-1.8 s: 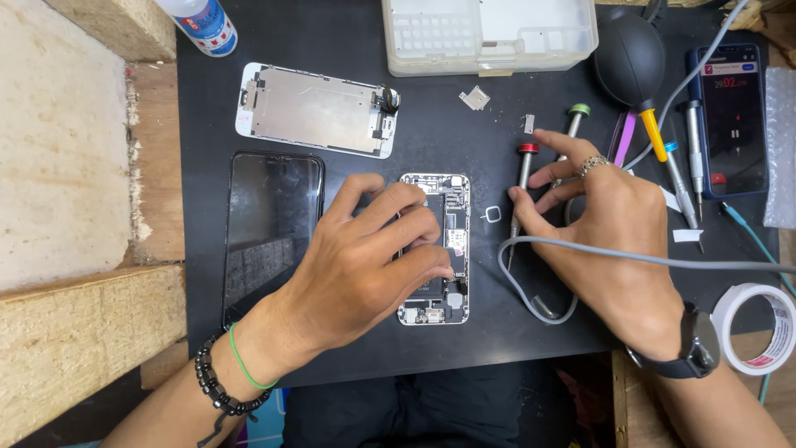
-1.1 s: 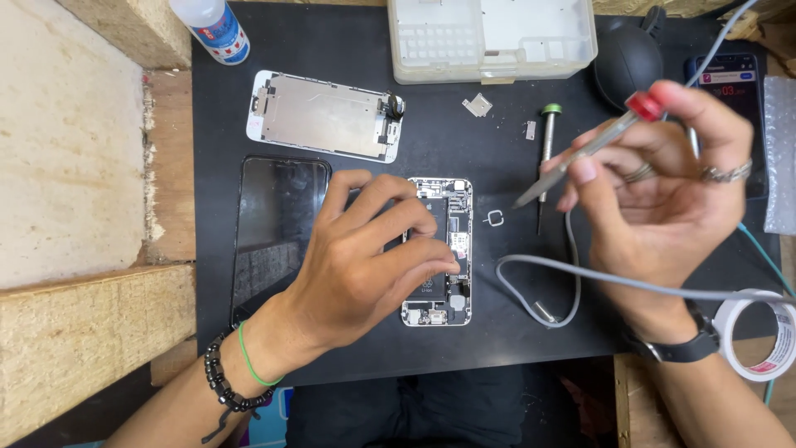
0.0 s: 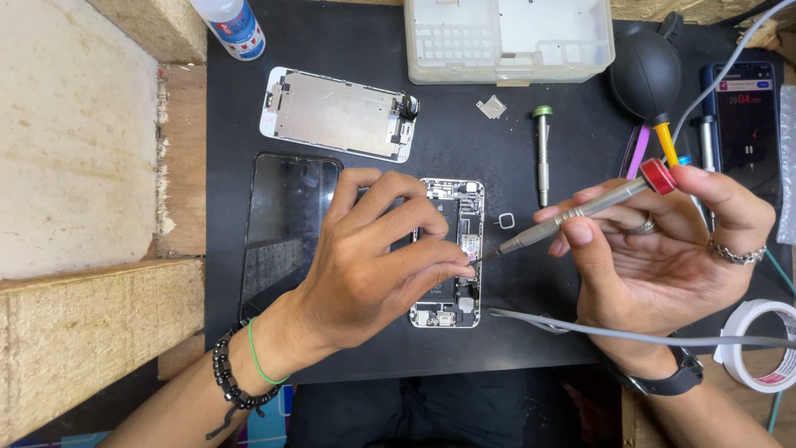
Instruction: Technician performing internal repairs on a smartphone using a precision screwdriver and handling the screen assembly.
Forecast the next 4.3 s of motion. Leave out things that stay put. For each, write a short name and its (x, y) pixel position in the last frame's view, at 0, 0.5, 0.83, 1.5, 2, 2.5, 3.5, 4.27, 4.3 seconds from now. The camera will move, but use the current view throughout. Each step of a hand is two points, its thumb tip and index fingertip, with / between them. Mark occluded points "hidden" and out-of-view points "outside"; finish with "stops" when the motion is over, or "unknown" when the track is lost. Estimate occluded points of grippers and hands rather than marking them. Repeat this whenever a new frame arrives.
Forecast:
red-capped precision screwdriver: (581, 213) (582, 224) (581, 222) (581, 220) (544, 242) (530, 235) (524, 236) (528, 243) (528, 243)
left hand: (479, 254)/(453, 260) (474, 247)/(449, 255) (479, 254)/(457, 255) (477, 259)/(463, 234) (446, 292)/(460, 236) (447, 291)/(461, 255) stops
right hand: (573, 214)/(677, 183) (551, 230)/(684, 208) (553, 224)/(679, 196) (561, 221)/(688, 195) (529, 250)/(611, 212) (518, 244)/(587, 202) (517, 241)/(577, 204) (520, 245)/(536, 244) (520, 246)/(533, 248)

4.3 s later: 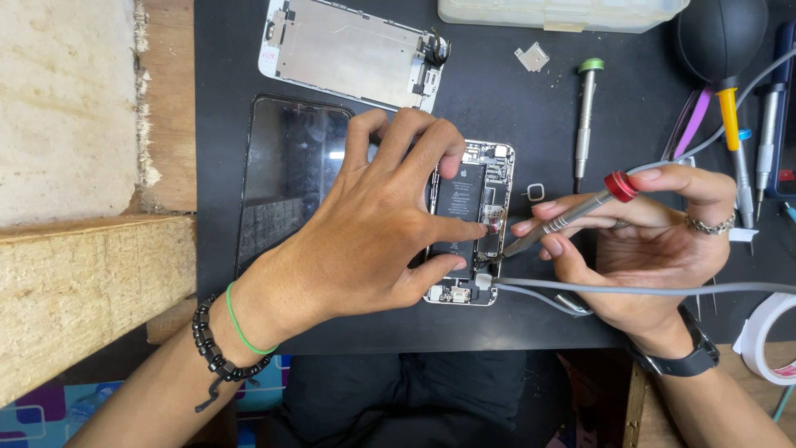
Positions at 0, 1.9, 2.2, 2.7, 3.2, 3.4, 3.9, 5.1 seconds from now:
red-capped precision screwdriver: (561, 220) (601, 440) (549, 259) (575, 251) (576, 253) (585, 261) (588, 230) (576, 224)
left hand: (467, 268)/(486, 232) (475, 248)/(495, 197) (489, 248)/(502, 194) (472, 249)/(484, 192) (470, 251)/(474, 194) (469, 250)/(469, 198) (468, 246)/(474, 223) (466, 248)/(479, 212)
right hand: (551, 223)/(567, 226) (589, 439)/outside (530, 269)/(652, 246) (562, 251)/(675, 271) (562, 247)/(681, 270) (570, 250)/(692, 270) (577, 226)/(680, 211) (562, 220)/(652, 204)

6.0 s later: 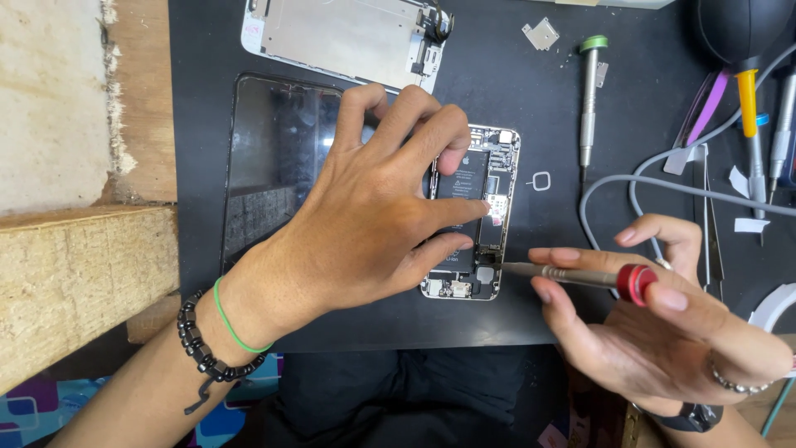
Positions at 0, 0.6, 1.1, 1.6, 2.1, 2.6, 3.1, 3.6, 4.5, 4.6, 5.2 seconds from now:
red-capped precision screwdriver: (570, 275) (579, 270) (567, 266) (547, 280) (540, 279) (544, 280) (543, 271) (536, 284) (524, 279) (530, 276) (634, 267)
right hand: (553, 301)/(566, 248) (556, 271)/(575, 266) (550, 267)/(675, 258) (524, 293)/(622, 293) (511, 305)/(606, 306) (503, 305)/(618, 306) (499, 283)/(592, 270) (489, 287)/(594, 295) (512, 285)/(567, 273) (510, 285)/(564, 266) (571, 262)/(781, 279)

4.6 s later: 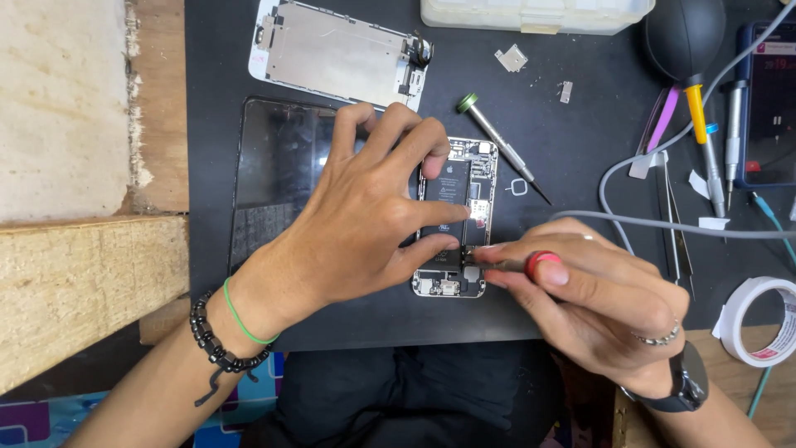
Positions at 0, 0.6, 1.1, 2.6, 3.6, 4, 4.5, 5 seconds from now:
red-capped precision screwdriver: (507, 265) (596, 253) (628, 241) (629, 219) stops
left hand: (459, 244)/(464, 215) (463, 244)/(467, 223) (450, 250)/(478, 259) (441, 257)/(444, 252) (450, 284)/(462, 256) (455, 275)/(475, 255) (454, 268)/(479, 252) (473, 264)/(470, 252)
right hand: (493, 276)/(534, 252) (546, 255)/(707, 252) (598, 231)/(738, 253) (607, 215)/(741, 223) (602, 209)/(737, 223) (601, 207)/(736, 220) (602, 214)/(735, 227) (596, 219)/(734, 228)

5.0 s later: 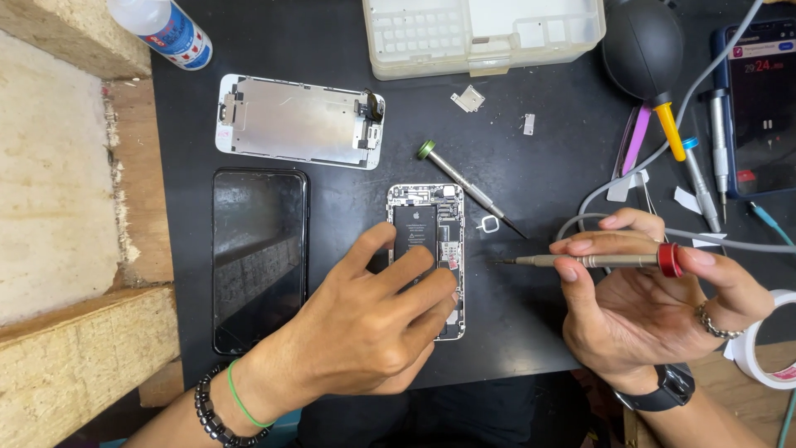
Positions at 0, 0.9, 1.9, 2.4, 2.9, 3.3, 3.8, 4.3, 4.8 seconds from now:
red-capped precision screwdriver: (586, 260) (583, 261) (582, 268) (581, 272) (573, 269) (570, 265) (570, 263) (541, 278) (552, 263)
left hand: (437, 311)/(435, 299) (418, 302)/(445, 292) (393, 288)/(439, 279) unknown
right hand: (561, 255)/(687, 270) (558, 251)/(681, 266) (557, 252)/(681, 286) (549, 255)/(669, 289) (547, 251)/(665, 283) (543, 248)/(659, 273) (543, 244)/(660, 267) (513, 280)/(634, 277) (529, 259)/(654, 256)

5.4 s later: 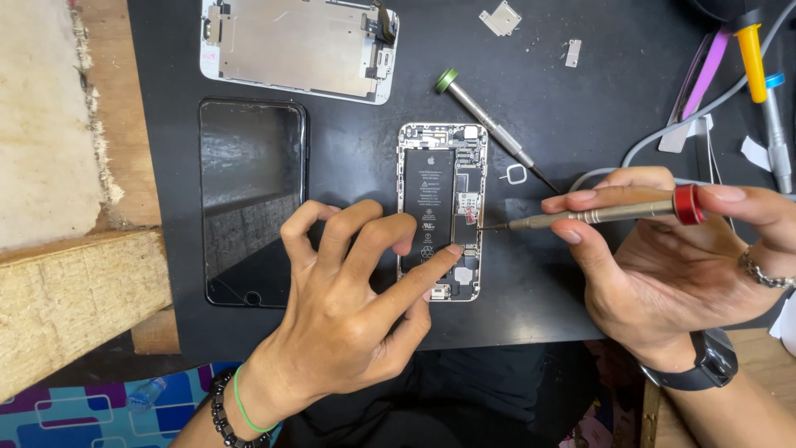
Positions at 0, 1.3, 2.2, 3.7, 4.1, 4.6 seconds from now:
red-capped precision screwdriver: (592, 215) (592, 221) (594, 218) (604, 211) stops
left hand: (416, 277)/(452, 249) (420, 289)/(453, 255) (417, 294)/(457, 251) (418, 309)/(461, 252) (419, 307)/(462, 254) (425, 307)/(462, 254)
right hand: (560, 217)/(725, 199) (555, 228)/(729, 206) (557, 226)/(716, 199) (566, 208)/(732, 193) (568, 212)/(713, 180) (566, 211)/(730, 189)

